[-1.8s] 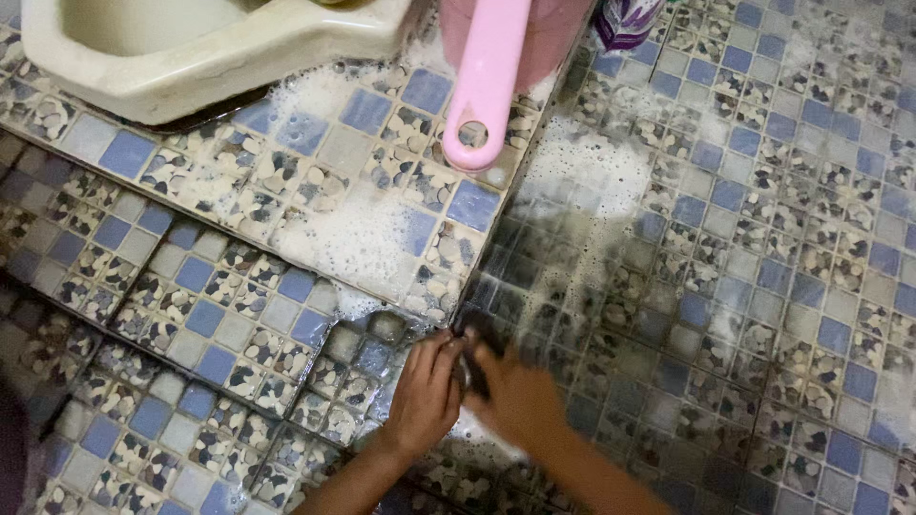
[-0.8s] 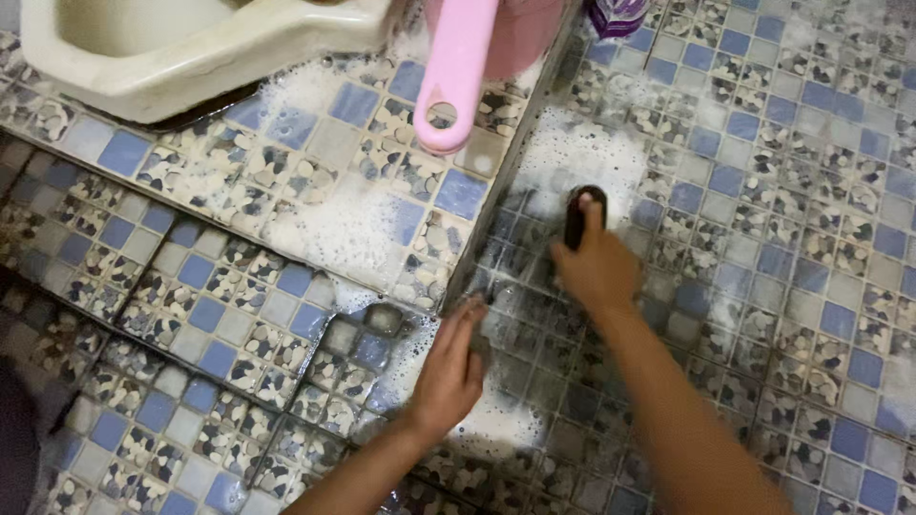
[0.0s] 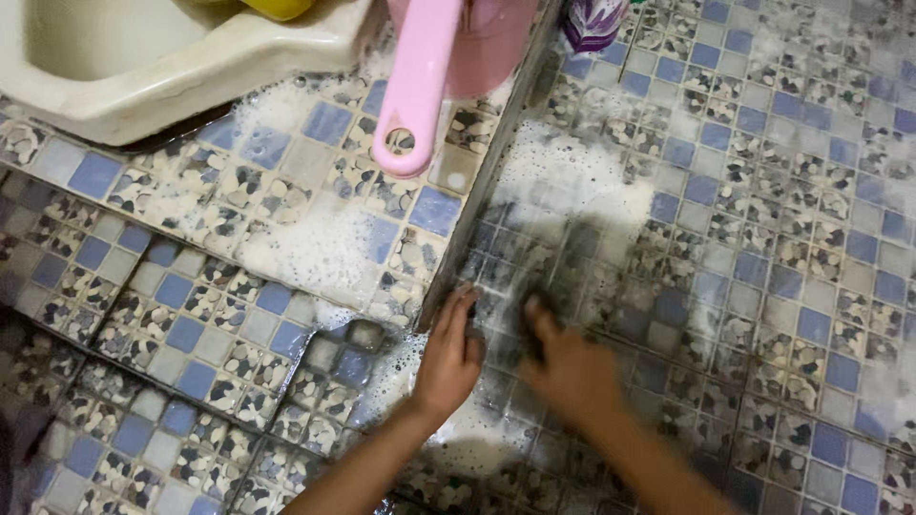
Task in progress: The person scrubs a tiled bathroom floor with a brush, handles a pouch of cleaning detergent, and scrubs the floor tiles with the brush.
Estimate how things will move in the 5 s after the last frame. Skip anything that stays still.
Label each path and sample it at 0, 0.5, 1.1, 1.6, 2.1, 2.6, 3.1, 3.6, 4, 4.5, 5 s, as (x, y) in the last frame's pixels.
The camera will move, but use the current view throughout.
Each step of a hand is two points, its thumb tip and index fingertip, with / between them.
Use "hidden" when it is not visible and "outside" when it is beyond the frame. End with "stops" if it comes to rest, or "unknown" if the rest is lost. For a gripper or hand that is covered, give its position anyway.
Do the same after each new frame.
black scrub brush: (537, 325) (570, 247) (546, 283) (603, 192) (560, 268) (551, 358) (553, 312) (572, 243) (576, 282) (528, 375) (529, 351)
left hand: (470, 335)/(474, 288) (461, 346)/(470, 297) (486, 320)/(492, 278) (491, 324)/(499, 286) (491, 306)/(503, 270) (496, 297)/(498, 262) (500, 296)/(503, 264) (505, 300)/(506, 271) (512, 305)/(512, 272) (488, 300)/(496, 271) (492, 296)/(504, 268)
right hand: (523, 367)/(536, 298) (552, 281)/(574, 236) (526, 311)/(544, 262) (559, 208)/(596, 186) (539, 291)/(562, 246) (524, 393)/(544, 333) (527, 344)/(553, 284) (542, 267)/(574, 219) (551, 303)/(577, 256) (511, 416)/(519, 352) (510, 389)/(519, 323)

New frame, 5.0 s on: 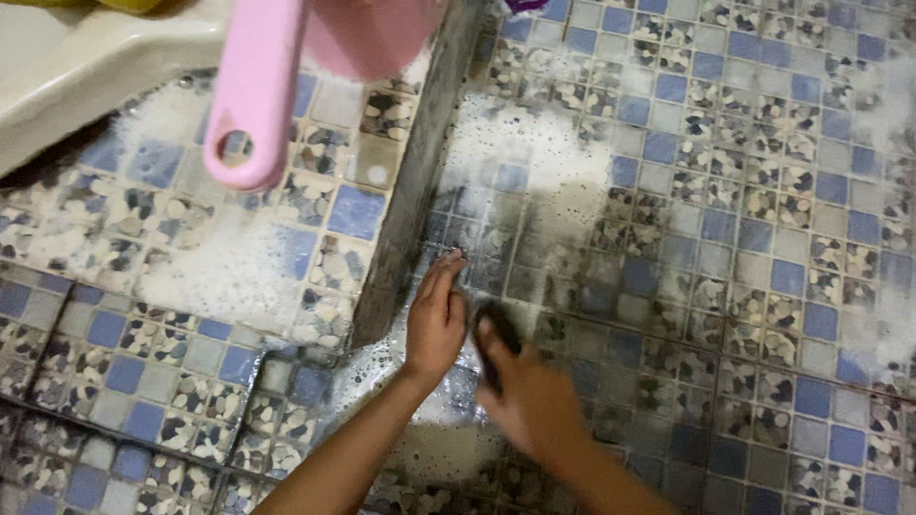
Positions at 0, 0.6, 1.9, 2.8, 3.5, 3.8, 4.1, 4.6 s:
black scrub brush: (495, 346) (746, 307) (706, 279) (576, 289) (519, 313) (567, 340) (593, 263) (594, 216)
left hand: (451, 292)/(461, 260) (495, 282)/(502, 249) (531, 269)/(523, 239) (513, 268)/(522, 237) (506, 293)/(506, 258) (521, 302)/(517, 263) (518, 309)/(513, 272) (497, 304)/(501, 268)
right hand: (477, 389)/(482, 317) (706, 325)/(752, 281) (678, 302)/(717, 259) (561, 328)/(568, 280) (514, 355)/(522, 296) (549, 382)/(567, 334) (574, 293)/(593, 244) (569, 255)/(591, 206)

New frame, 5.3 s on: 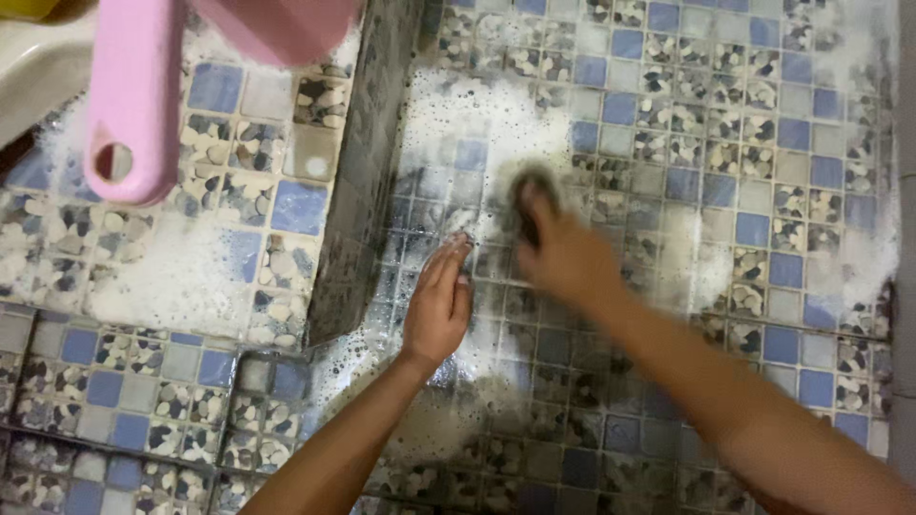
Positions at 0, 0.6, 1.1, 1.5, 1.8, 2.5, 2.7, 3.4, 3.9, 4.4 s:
black scrub brush: (534, 209) (542, 215) (554, 160) (513, 333) (569, 147) (536, 187) (499, 360) (505, 318) (490, 297) (496, 166)
left hand: (462, 280)/(469, 242) (466, 279)/(468, 242) (468, 279)/(466, 242) (467, 276)/(468, 241) (467, 276)/(470, 241) (467, 273)/(468, 240) (466, 271)/(467, 240) (446, 287)/(456, 252) (430, 288)/(441, 254) (421, 287)/(431, 253)
right hand: (514, 267)/(530, 203) (528, 262)/(545, 199) (528, 192)/(552, 145) (504, 378)/(497, 319) (548, 180)/(575, 125) (523, 230)/(542, 174) (495, 392)/(487, 328) (507, 369)/(499, 318) (487, 340)/(478, 272) (474, 198)/(498, 137)

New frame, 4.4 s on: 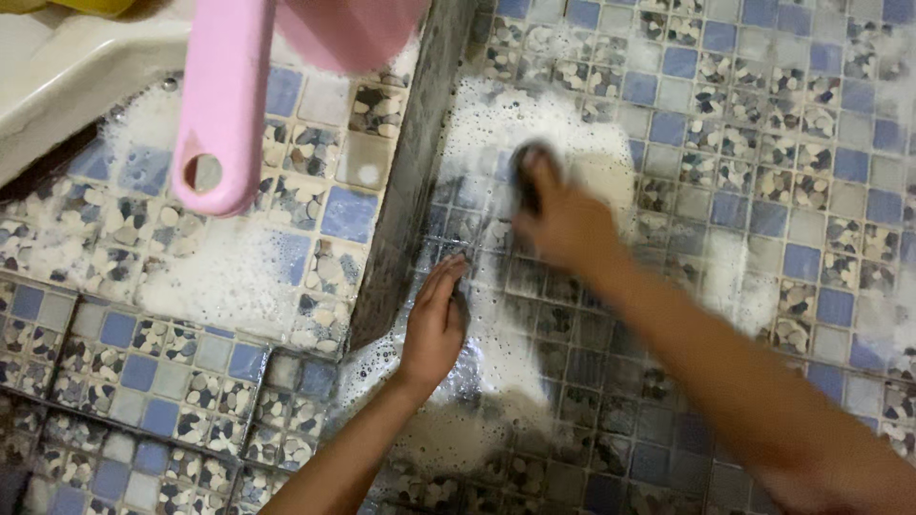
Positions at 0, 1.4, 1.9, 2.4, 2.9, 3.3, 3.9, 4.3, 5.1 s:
black scrub brush: (535, 180) (510, 254) (595, 217) (613, 225) (801, 257) (592, 228) (594, 198) (800, 225) (631, 253)
left hand: (453, 297)/(465, 264) (447, 297)/(462, 263) (489, 279)/(501, 242) (532, 261)/(537, 214) (561, 249)/(562, 215) (548, 247)/(547, 210) (553, 249)/(552, 205) (567, 246)/(571, 203) (564, 243)/(577, 201)
right hand: (511, 211)/(538, 151) (498, 296)/(495, 223) (576, 259)/(596, 211) (592, 257)/(607, 217) (762, 272)/(809, 231) (578, 265)/(589, 211) (584, 232)/(605, 180) (740, 244)/(779, 202) (610, 298)/(626, 233)

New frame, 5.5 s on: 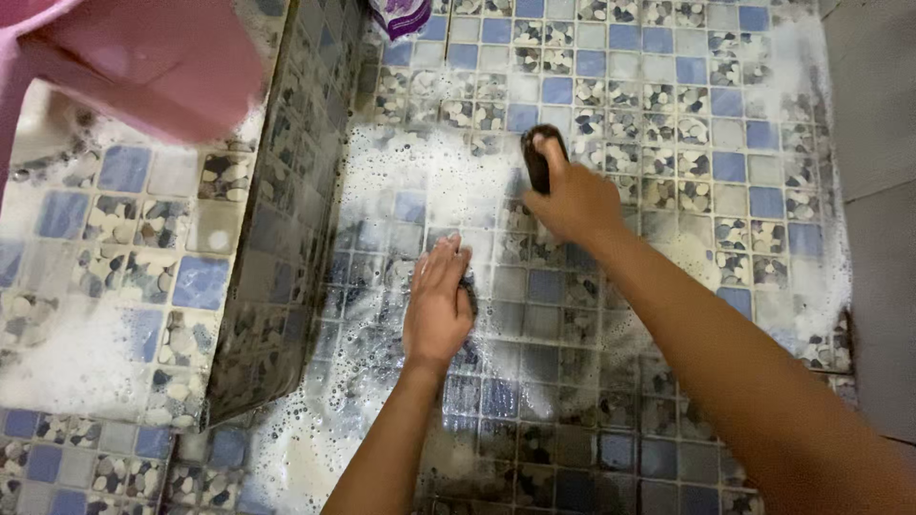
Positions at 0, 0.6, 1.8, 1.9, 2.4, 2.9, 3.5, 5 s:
black scrub brush: (544, 160) (514, 224) (552, 307) (566, 229) (539, 361) (529, 329) (525, 271) (513, 395)
left hand: (457, 290)/(467, 244) (452, 286)/(467, 248) (491, 293)/(489, 250) (490, 292)/(491, 251) (489, 291)/(492, 247) (476, 288)/(484, 248) (466, 295)/(481, 251) (463, 290)/(478, 248)
right hand: (524, 201)/(542, 145) (499, 263)/(509, 205) (537, 351)/(543, 284) (547, 256)/(571, 206) (532, 407)/(526, 342) (523, 379)/(514, 310) (506, 308)/(523, 258) (516, 427)/(493, 369)

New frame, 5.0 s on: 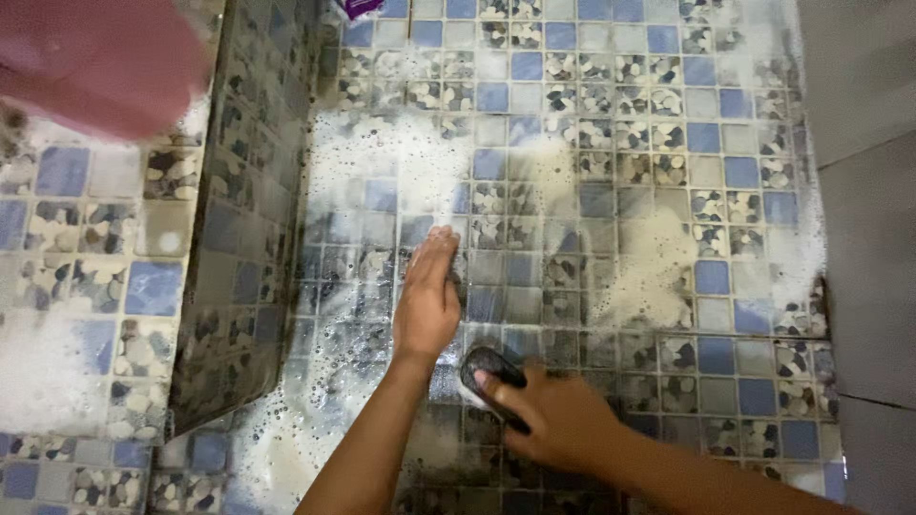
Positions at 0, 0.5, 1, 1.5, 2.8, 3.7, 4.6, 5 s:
black scrub brush: (495, 383) (465, 288) (535, 181) (590, 218) (589, 230) (580, 200) (573, 381) (582, 184)
left hand: (440, 280)/(452, 235) (413, 298)/(421, 255) (448, 293)/(451, 253) (510, 269)/(505, 230) (519, 278)/(518, 235) stops
right hand: (500, 416)/(475, 359) (462, 332)/(458, 284) (522, 221)/(535, 161) (568, 257)/(593, 196) (567, 267)/(592, 210) (561, 239)/(583, 177) (564, 420)/(556, 348) (558, 220)/(580, 162)

